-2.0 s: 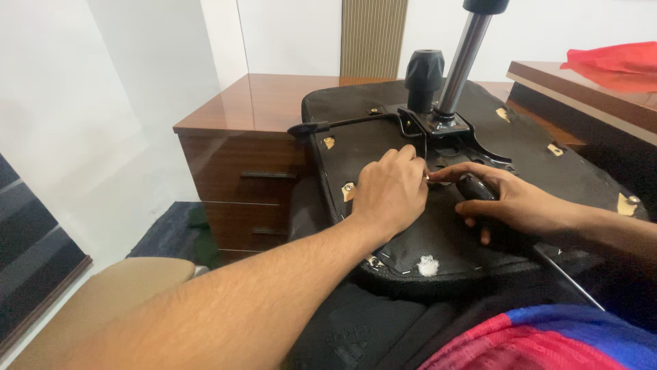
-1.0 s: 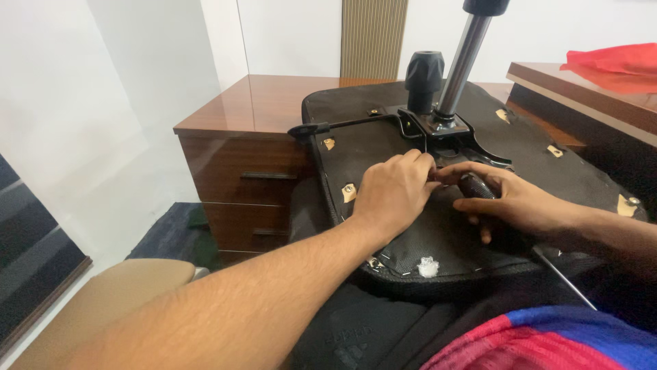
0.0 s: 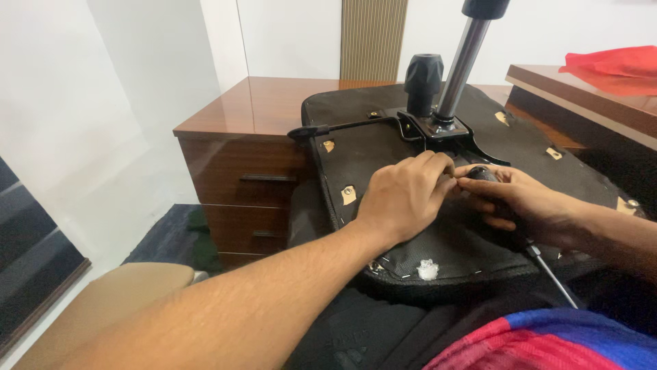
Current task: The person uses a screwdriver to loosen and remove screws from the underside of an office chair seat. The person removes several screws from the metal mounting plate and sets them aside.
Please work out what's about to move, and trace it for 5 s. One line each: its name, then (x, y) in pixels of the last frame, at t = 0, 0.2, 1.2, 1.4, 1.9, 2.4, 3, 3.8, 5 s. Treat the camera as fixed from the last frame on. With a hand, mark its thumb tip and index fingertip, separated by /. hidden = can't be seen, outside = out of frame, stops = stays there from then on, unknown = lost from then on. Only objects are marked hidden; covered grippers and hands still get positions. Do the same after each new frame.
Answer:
black office chair seat with metal mount: (457, 178) (457, 178) (457, 178) (457, 178) (457, 178) (454, 172) (435, 176) (442, 179) (450, 179)
black-handled screwdriver: (517, 229) (520, 227) (529, 219) (562, 200) (609, 176) (624, 192) (614, 190) (568, 165) (592, 172)
small metal screw: hidden (459, 175) (464, 168) (498, 146) hidden hidden hidden hidden hidden
left hand: (452, 181)/(445, 176) (457, 174)/(451, 175) (477, 201)/(459, 169) (455, 191)/(434, 153) (374, 163)/(330, 127) (359, 155)/(340, 171) (337, 162)/(292, 171) (406, 186)/(388, 161) (418, 184)/(407, 175)
right hand: (465, 182)/(451, 184) (466, 179)/(461, 188) (479, 167)/(469, 180) (508, 147)/(502, 160) (558, 150)/(579, 160) (560, 155)/(580, 172) (546, 159)/(563, 171) (528, 140)/(534, 135) (528, 144)/(541, 138)

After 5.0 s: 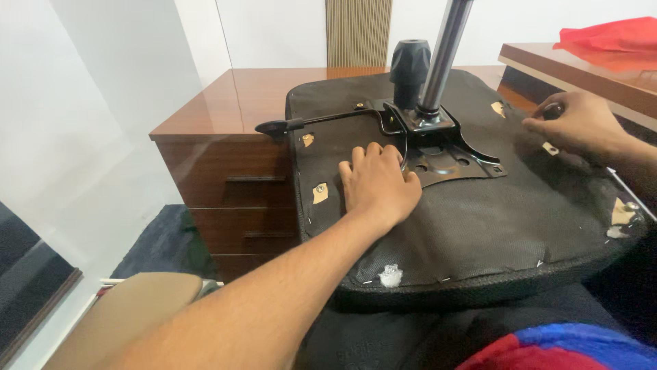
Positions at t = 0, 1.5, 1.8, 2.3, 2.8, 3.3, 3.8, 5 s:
black office chair seat with metal mount: (446, 168) (446, 168) (439, 169) (442, 170) (442, 161) (445, 160) (450, 158) (439, 138)
black-handled screwdriver: (595, 154) (591, 188) (610, 181) (628, 198) (641, 189) outside outside (626, 200)
left hand: (407, 176)/(396, 166) (343, 151)/(326, 154) (310, 142)/(290, 164) (327, 146)/(317, 170) (332, 148)/(316, 176) (345, 158)/(331, 190) (366, 184)/(354, 214) (405, 194)/(385, 226)
right hand: (526, 127)/(540, 120) (513, 164)/(531, 158) (555, 168)/(590, 177) (572, 198)/(592, 226) (578, 177)/(603, 198) (586, 162)/(623, 180) (592, 200)/(597, 236) (559, 151)/(565, 167)

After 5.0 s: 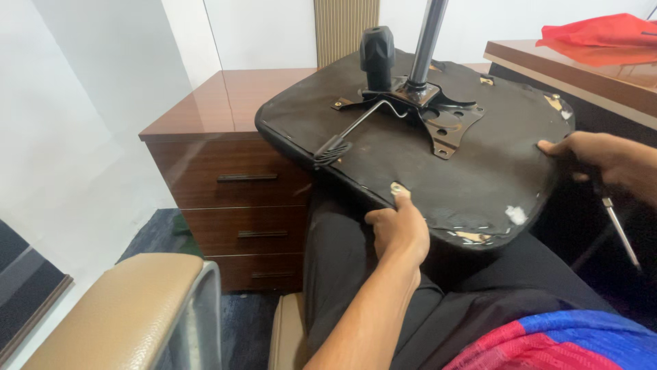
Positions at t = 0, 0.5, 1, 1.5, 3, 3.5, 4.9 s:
black-handled screwdriver: (601, 190) (594, 169) (611, 146) (556, 117) (493, 107) (518, 123) (567, 140)
left hand: (398, 190)/(379, 222) (464, 204)/(418, 231) (440, 194)/(444, 234) (459, 205)/(440, 211) (435, 227)/(455, 209) (443, 237)/(440, 202) (428, 210)/(446, 194)
right hand: (539, 146)/(544, 161) (551, 133)/(564, 148) (555, 100)/(566, 110) (539, 48)/(556, 50) (488, 74)/(499, 56) (512, 103)/(534, 82) (586, 103)/(574, 122)

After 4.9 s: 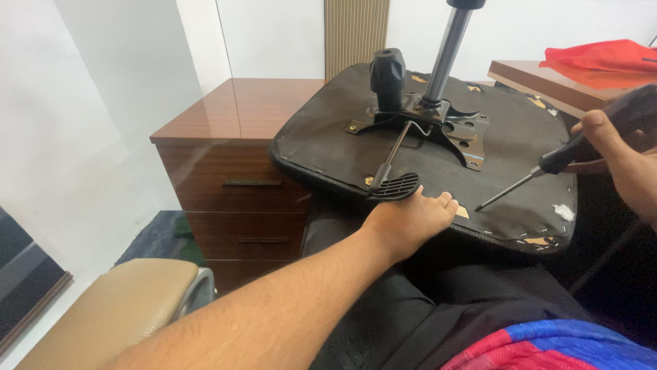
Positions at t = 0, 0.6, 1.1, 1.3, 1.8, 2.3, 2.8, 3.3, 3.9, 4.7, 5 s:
black-handled screwdriver: (570, 152) (567, 151) (556, 158) (555, 158) (554, 164) (550, 160) (551, 154) (549, 156) (537, 153) (520, 147) (517, 146)
left hand: (431, 216)/(450, 201) (435, 208)/(448, 201) (438, 249)/(445, 208) (440, 255)/(451, 197) (446, 249)/(457, 207) (447, 239)/(451, 211) (437, 228)/(446, 210) (441, 223)/(444, 203) (440, 224)/(451, 204) (435, 226)/(451, 202) (435, 226)/(450, 201)
right hand: (590, 117)/(577, 135) (586, 121)/(578, 131) (570, 137)/(588, 112) (569, 139)/(576, 132) (563, 145)/(603, 102) (560, 142)/(602, 100) (566, 136)/(595, 112) (562, 136)/(597, 110) (555, 133)/(585, 101) (545, 119)/(555, 87) (543, 121)/(556, 87)

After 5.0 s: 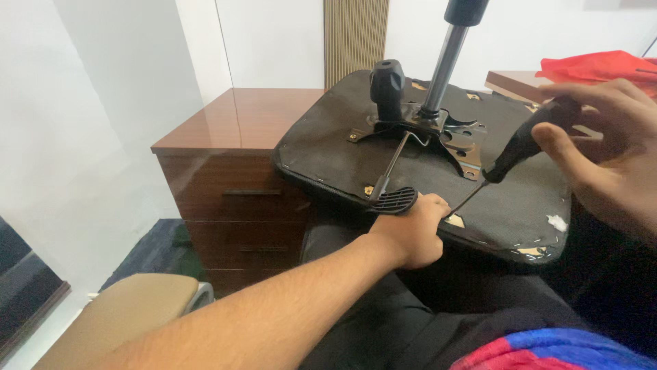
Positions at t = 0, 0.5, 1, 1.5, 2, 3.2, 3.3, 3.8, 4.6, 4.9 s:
black-handled screwdriver: (511, 157) (513, 156) (506, 155) (505, 154) (508, 152) (514, 160) (513, 158) (515, 154) (521, 170) (520, 168)
left hand: (432, 235)/(447, 211) (436, 238)/(446, 211) (446, 237)/(451, 203) (444, 229)/(448, 214) stops
right hand: (536, 133)/(548, 100) (541, 125)/(547, 98) (530, 133)/(532, 103) (531, 130)/(535, 100) (534, 123)/(536, 96) (563, 115)/(551, 102) (560, 110)/(556, 96) (548, 114)/(549, 98) (581, 126)/(551, 128) (565, 130)/(545, 125)

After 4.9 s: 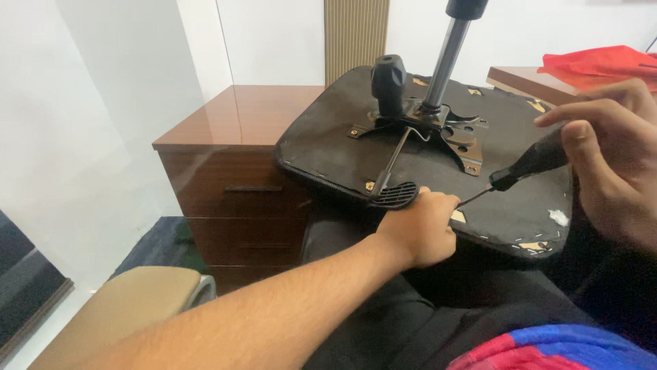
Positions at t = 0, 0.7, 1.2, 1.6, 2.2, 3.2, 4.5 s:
right hand: (571, 127)/(551, 123) (554, 129)/(561, 104) (582, 126)/(554, 131) (571, 127)/(556, 120) (557, 130)/(568, 108) (552, 131)/(550, 114) (578, 133)/(564, 116)

